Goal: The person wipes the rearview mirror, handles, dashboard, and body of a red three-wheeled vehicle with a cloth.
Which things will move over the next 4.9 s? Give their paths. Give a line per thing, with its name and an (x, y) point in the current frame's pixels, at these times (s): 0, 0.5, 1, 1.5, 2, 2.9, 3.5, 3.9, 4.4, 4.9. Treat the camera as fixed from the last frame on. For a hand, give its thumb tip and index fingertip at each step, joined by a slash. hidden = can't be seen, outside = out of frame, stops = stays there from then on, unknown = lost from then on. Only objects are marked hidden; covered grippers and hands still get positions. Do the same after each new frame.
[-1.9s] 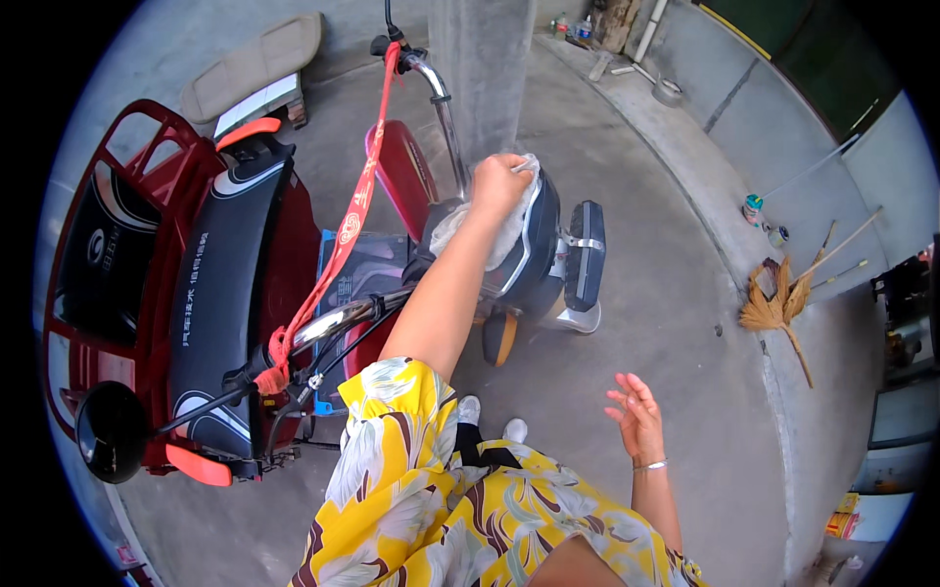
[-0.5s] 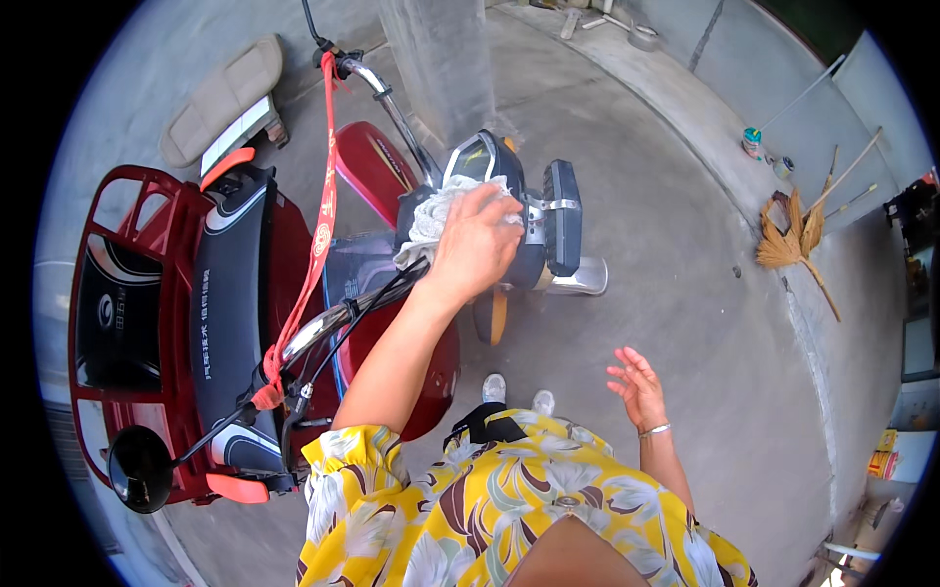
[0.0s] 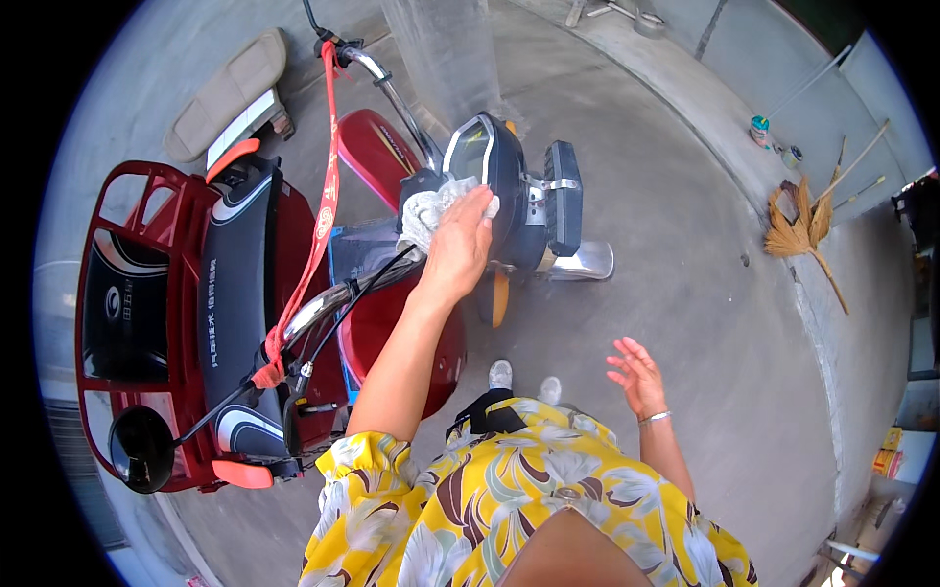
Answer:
white cleaning cloth: (433, 214) (430, 224) (483, 235) (533, 200) (493, 180) (492, 205) (519, 206) (512, 209) (519, 211) (512, 203)
left hand: (484, 225)/(486, 195) (454, 227)/(459, 211) (513, 235)/(510, 182) (451, 328)/(452, 307) (474, 323)/(482, 306) (471, 329)/(480, 315) (470, 343)/(480, 329) (488, 342)/(497, 330) (473, 335)/(483, 322) (475, 342)/(484, 329)
right hand: (629, 356)/(625, 339) (615, 343)/(613, 319) (549, 191)/(540, 155) (460, 157)/(463, 151) (463, 224)/(455, 215) (472, 269)/(478, 264) (500, 269)/(507, 264) (450, 217)/(456, 217) (451, 214)/(443, 185) (459, 234)/(463, 228)

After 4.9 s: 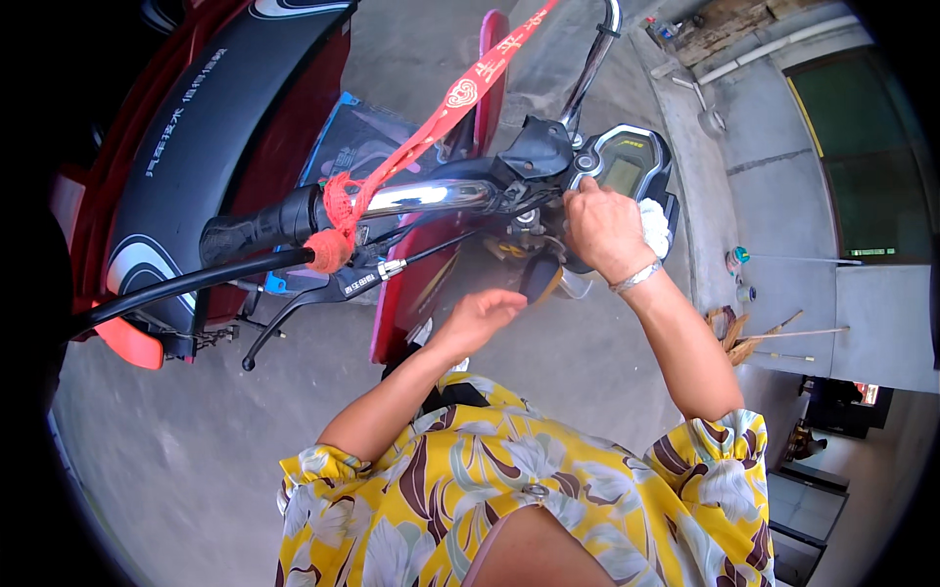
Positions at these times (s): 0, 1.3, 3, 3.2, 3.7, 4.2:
white cleaning cloth: (646, 227) (648, 272) (657, 212) (642, 264) (600, 300) (525, 282)
left hand: (511, 312)/(521, 303) (536, 319)/(546, 311) (506, 318)/(513, 310) (514, 321)/(521, 312) (526, 339)/(531, 331) (537, 292)/(532, 269)
right hand: (578, 212)/(581, 209) (642, 223)/(642, 220) (650, 220)/(654, 209) (656, 219)/(661, 211) (617, 294)/(605, 283) (560, 364)/(566, 315)

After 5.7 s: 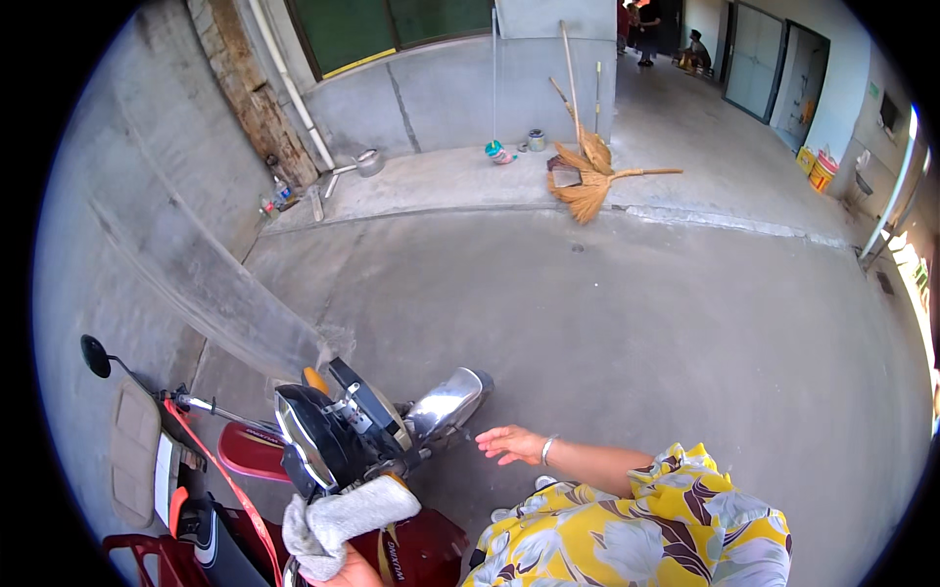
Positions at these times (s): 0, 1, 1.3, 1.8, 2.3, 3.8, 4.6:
white cleaning cloth: (338, 521) (276, 456) (289, 447) (233, 408) (244, 421) (276, 429) (289, 440)
left hand: (305, 541)/(288, 515) (285, 456)/(275, 451) (284, 442)/(292, 445) (248, 402)/(229, 412) (257, 407)/(244, 413) (290, 445)/(286, 436) (316, 467)/(308, 466)
right hand: (488, 444)/(480, 439) (555, 431)/(552, 427) (536, 427)/(534, 423) (512, 410)/(507, 407) (532, 403)/(527, 399) (552, 410)/(548, 408) (540, 419)/(537, 415)

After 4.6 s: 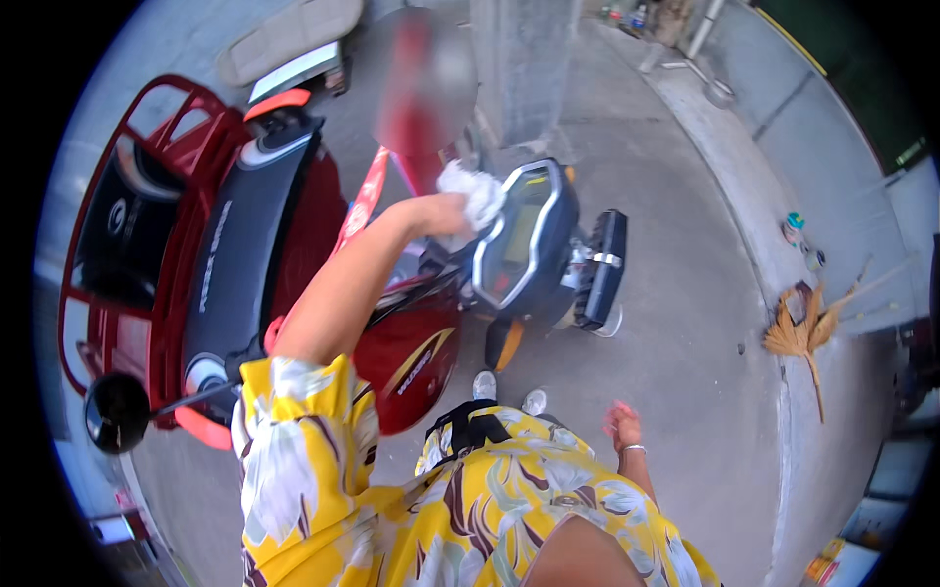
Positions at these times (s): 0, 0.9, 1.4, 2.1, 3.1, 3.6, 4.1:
white cleaning cloth: (470, 195) (432, 155) (564, 244) (512, 295) (545, 213) (542, 173) (491, 221)
left hand: (465, 244)/(453, 230) (345, 77)/(384, 79) (559, 312)/(554, 230) (422, 270)/(447, 241) (463, 382)/(471, 357) (419, 394)/(424, 376) (433, 377)/(441, 363)
right hand: (612, 410)/(612, 402) (641, 333)/(642, 311) (564, 276)/(567, 241) (615, 261)/(584, 264) (539, 255)/(544, 229) (502, 168)/(507, 156) (476, 262)/(482, 251)

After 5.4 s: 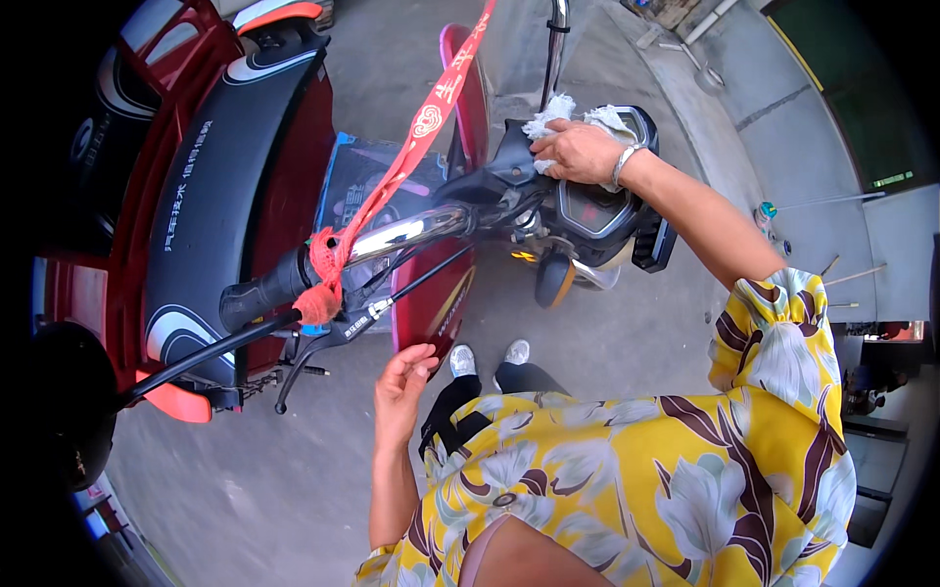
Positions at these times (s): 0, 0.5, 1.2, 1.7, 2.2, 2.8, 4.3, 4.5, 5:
white cleaning cloth: (566, 129) (509, 161) (520, 140) (496, 162) (486, 202) (494, 154) (576, 257) (534, 305) (504, 211)
left hand: (425, 367)/(426, 346) (407, 382)/(405, 361) (375, 400)/(372, 384) (384, 381)/(384, 366) (377, 372)/(378, 357) (372, 368)/(373, 353) (517, 365)/(517, 318) (512, 312)/(531, 303) (531, 229)/(509, 215)
right hand: (554, 171)/(546, 159) (490, 169)/(485, 152) (489, 184)/(487, 181) (507, 208)/(475, 187) (506, 222)/(451, 187) (516, 158)/(487, 130) (598, 290)/(582, 246) (545, 375)/(535, 326) (626, 416)/(630, 390)

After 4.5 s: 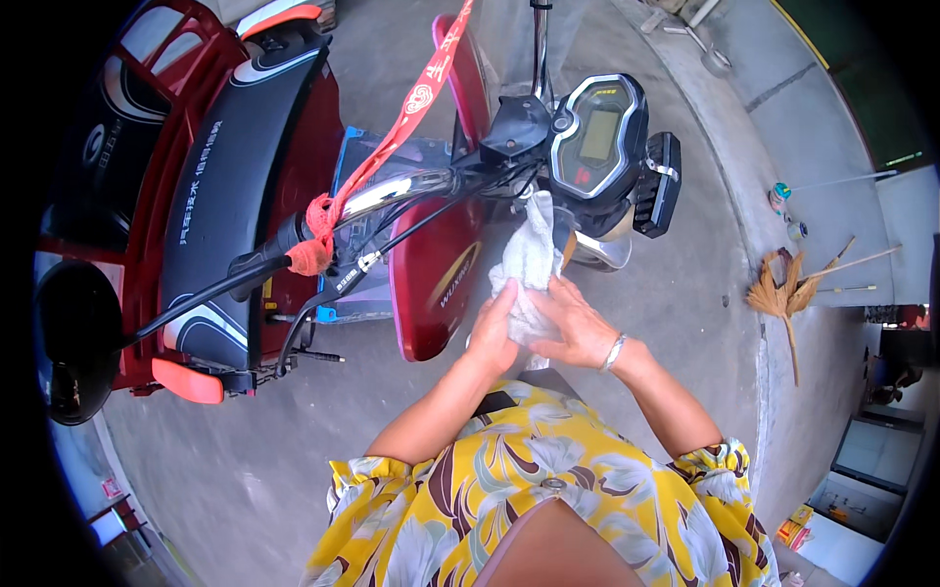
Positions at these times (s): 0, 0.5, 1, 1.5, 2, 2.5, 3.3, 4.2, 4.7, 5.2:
white cleaning cloth: (529, 271) (499, 188) (502, 194) (500, 191) (513, 205) (518, 246) (526, 197) (523, 227) (488, 184) (484, 171)
left hand: (507, 279)/(527, 271) (527, 203)/(505, 192) (523, 202)/(507, 190) (522, 197)/(504, 187) (535, 229)/(524, 206) (517, 225)/(516, 226) (549, 193)/(525, 181) (519, 213)/(521, 204) (493, 182)/(498, 178) (489, 176)/(495, 166)
right hand: (544, 342)/(530, 292) (637, 392)/(640, 364) (633, 377)/(631, 358) (622, 371)/(619, 355) (605, 381)/(604, 366) (597, 370)/(596, 354) (604, 386)/(605, 373) (607, 395)/(609, 382) (595, 381)/(597, 368) (556, 341)/(551, 316)

